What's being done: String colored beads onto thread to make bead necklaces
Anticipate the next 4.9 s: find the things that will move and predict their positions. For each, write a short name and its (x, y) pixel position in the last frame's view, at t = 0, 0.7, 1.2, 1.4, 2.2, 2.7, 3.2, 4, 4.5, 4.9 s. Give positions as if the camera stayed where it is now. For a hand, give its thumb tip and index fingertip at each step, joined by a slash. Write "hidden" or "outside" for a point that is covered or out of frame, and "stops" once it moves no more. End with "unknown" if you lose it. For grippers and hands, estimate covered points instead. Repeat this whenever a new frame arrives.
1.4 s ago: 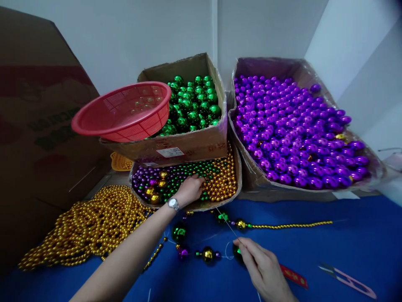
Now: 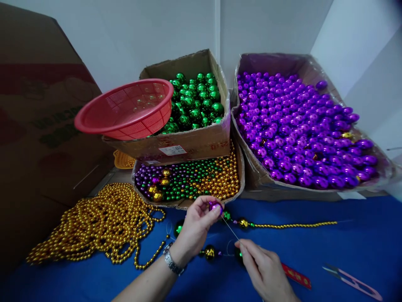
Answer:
long beading needle: (231, 229) (229, 230) (233, 230) (232, 218) (232, 218) (253, 206) (228, 217) (227, 221) (231, 218) (226, 217)
medium purple bead: (215, 208) (212, 210) (229, 224) (241, 228) (240, 229) (259, 221) (241, 234) (239, 236) (240, 230) (237, 233)
small green bead: hidden hidden hidden hidden hidden hidden (210, 191) (213, 201) (232, 218) (228, 220)
left hand: (219, 208)/(216, 201) (218, 211)/(214, 203) (221, 211)/(221, 203) (207, 188)/(208, 183) (203, 181)/(205, 180) (208, 197)/(214, 197) (208, 191)/(211, 187) (213, 201)/(211, 197) (187, 185)/(187, 179) (180, 182)/(181, 176)
right hand: (244, 250)/(235, 248) (243, 249)/(234, 250) (245, 247)/(237, 245) (250, 245)/(244, 250) (249, 246)/(245, 254) (264, 234)/(257, 235) (251, 249)/(255, 264) (249, 251)/(247, 261) (249, 248)/(248, 258) (246, 249)/(248, 262)

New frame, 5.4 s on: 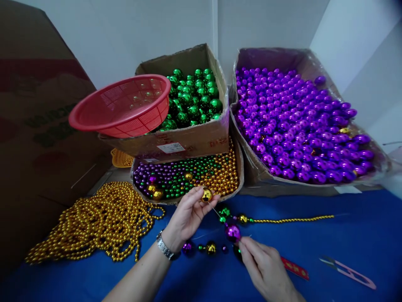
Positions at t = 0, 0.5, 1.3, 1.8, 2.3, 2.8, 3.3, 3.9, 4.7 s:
medium purple bead: (232, 232) (233, 234) (231, 224) (235, 229) (238, 233) (246, 233) (244, 231) (240, 233) (263, 243)
small green bead: (223, 220) (223, 220) (222, 213) (226, 218) (229, 221) (238, 219) (235, 219) (230, 219) (255, 235)
medium gold bead: (207, 195) (207, 197) (215, 203) (218, 209) (221, 212) (229, 211) (227, 210) (221, 212) (249, 230)
small purple bead: hidden hidden hidden hidden hidden hidden hidden (207, 195) (243, 222)
partly strung multicolored bead necklace: (187, 248) (187, 248) (187, 248) (187, 248) (187, 248) (187, 248) (187, 248) (187, 248) (199, 249)
left hand: (203, 191)/(204, 190) (205, 192)/(203, 191) (217, 204)/(212, 197) (222, 213)/(216, 202) (214, 203)/(221, 201) (179, 172)/(181, 173) (195, 174)/(194, 169) (205, 192)/(208, 189) (243, 222)/(244, 220)
right hand: (243, 247)/(244, 260) (244, 248)/(243, 260) (245, 241)/(236, 233) (242, 237)/(238, 234) (245, 237)/(241, 225) (254, 236)/(249, 224) (253, 235)/(247, 224) (249, 236)/(245, 223) (268, 245)/(263, 234)

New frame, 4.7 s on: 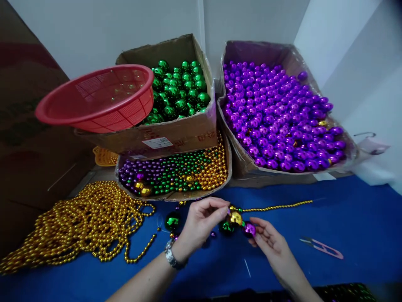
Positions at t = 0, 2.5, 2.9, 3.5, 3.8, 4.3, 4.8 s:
medium purple bead: (249, 230) (215, 239) stops
small green bead: (242, 224) (225, 237) stops
medium gold bead: (236, 219) (232, 232) stops
small purple bead: (229, 211) (248, 226) hidden hidden hidden hidden hidden
large green bead: hidden (182, 88) (203, 179) (201, 184) (201, 184) (211, 196) (212, 198)
partly strung multicolored bead necklace: (188, 241) (155, 230) stops
left hand: (229, 211)/(230, 209) (188, 97)/(189, 85) (197, 176)/(199, 170) (199, 182)/(198, 173) (198, 183)/(199, 174) (217, 202)/(209, 182) (219, 207)/(209, 185)

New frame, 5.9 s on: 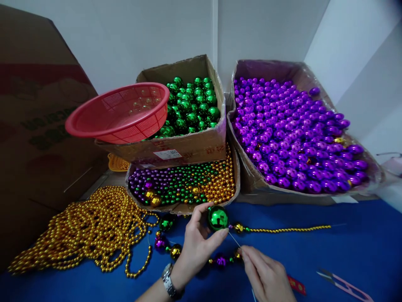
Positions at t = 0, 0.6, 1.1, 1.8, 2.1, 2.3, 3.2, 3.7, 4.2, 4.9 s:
long beading needle: (234, 239) (235, 240) (227, 218) (233, 216) (229, 216) (230, 217) (235, 211) (235, 211) hidden hidden
large green bead: (217, 219) (219, 222) (237, 233) (245, 231) (241, 231) (240, 232) (249, 227) (249, 228) (269, 241) (262, 254)
small gold bead: hidden hidden hidden hidden hidden hidden (226, 184) (226, 197) (257, 227) (259, 248)
left hand: (226, 229)/(214, 205) (228, 232)/(217, 207) (207, 195)/(210, 189) (183, 177)/(185, 177) (173, 178)/(176, 178) (193, 180)/(193, 180) (224, 185)/(227, 181) (226, 197)/(229, 192) (258, 225)/(258, 221) (260, 259)/(268, 253)
right hand: (247, 258)/(238, 257) (245, 255)/(237, 258) (250, 253)/(250, 267) (254, 254)/(253, 263) (252, 254)/(251, 264) (251, 254)/(251, 265) (258, 251)/(257, 262) (259, 251)/(257, 262) (276, 258)/(271, 254) (261, 272)/(250, 261)

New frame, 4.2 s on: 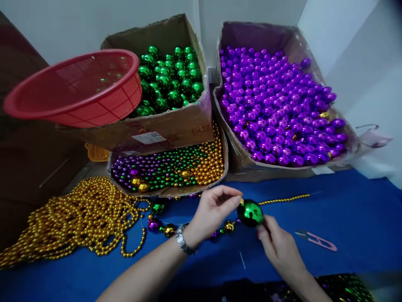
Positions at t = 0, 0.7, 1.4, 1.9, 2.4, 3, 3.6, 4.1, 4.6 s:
long beading needle: hidden hidden (247, 203) (250, 202) (253, 201) (250, 194) (225, 205) (224, 210) (231, 217)
large green bead: (251, 213) (240, 228) (231, 243) stops
small gold bead: (241, 202) (242, 218) (243, 239) stops
medium purple bead: (134, 173) (134, 173) (134, 173) (134, 173) hidden hidden (200, 179) (205, 185) (221, 204)
partly strung multicolored bead necklace: (154, 226) (146, 228) (149, 223) (147, 228) (142, 218) stops
left hand: (242, 200)/(242, 196) (242, 229)/(249, 224) (220, 208)/(219, 203) (196, 247)/(199, 245) (144, 173)/(139, 168) (144, 168)/(141, 156) (199, 174)/(202, 169) (203, 179)/(201, 178) (227, 209)/(217, 190)
right hand: (259, 226)/(255, 224) (245, 239)/(236, 232) (253, 225)/(244, 222) unknown

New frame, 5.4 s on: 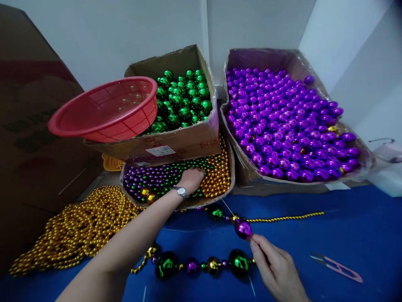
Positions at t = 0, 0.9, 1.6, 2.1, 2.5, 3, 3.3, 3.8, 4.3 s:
long beading needle: (231, 212) (230, 213) (228, 211) (222, 211) hidden hidden hidden (223, 212) (223, 210)
medium purple bead: (243, 229) (240, 226) (241, 228) (238, 229) (238, 229) (237, 228) (238, 233) (247, 238) (248, 238)
small green bead: hidden (221, 199) (232, 216) (228, 217) (228, 218) (227, 219) (228, 221) (240, 229) (240, 228)
medium gold bead: (192, 186) (192, 186) (197, 183) (210, 200) (216, 210) (216, 210) (219, 214) (231, 221) (232, 219)
left hand: (200, 180)/(203, 178) (221, 199)/(219, 194) (202, 186)/(203, 179) (215, 209)/(215, 193) (222, 223)/(218, 205) (223, 217)/(218, 203) (227, 220)/(221, 204) (219, 213)/(221, 199) (189, 176)/(188, 173)
right hand: (255, 248)/(250, 252) (249, 243)/(246, 250) (252, 245)/(248, 250) (251, 245)/(244, 248) (252, 243)/(243, 238) (254, 244)/(244, 235) (249, 243)/(244, 238) (253, 239)/(246, 228) (256, 240)/(248, 229)

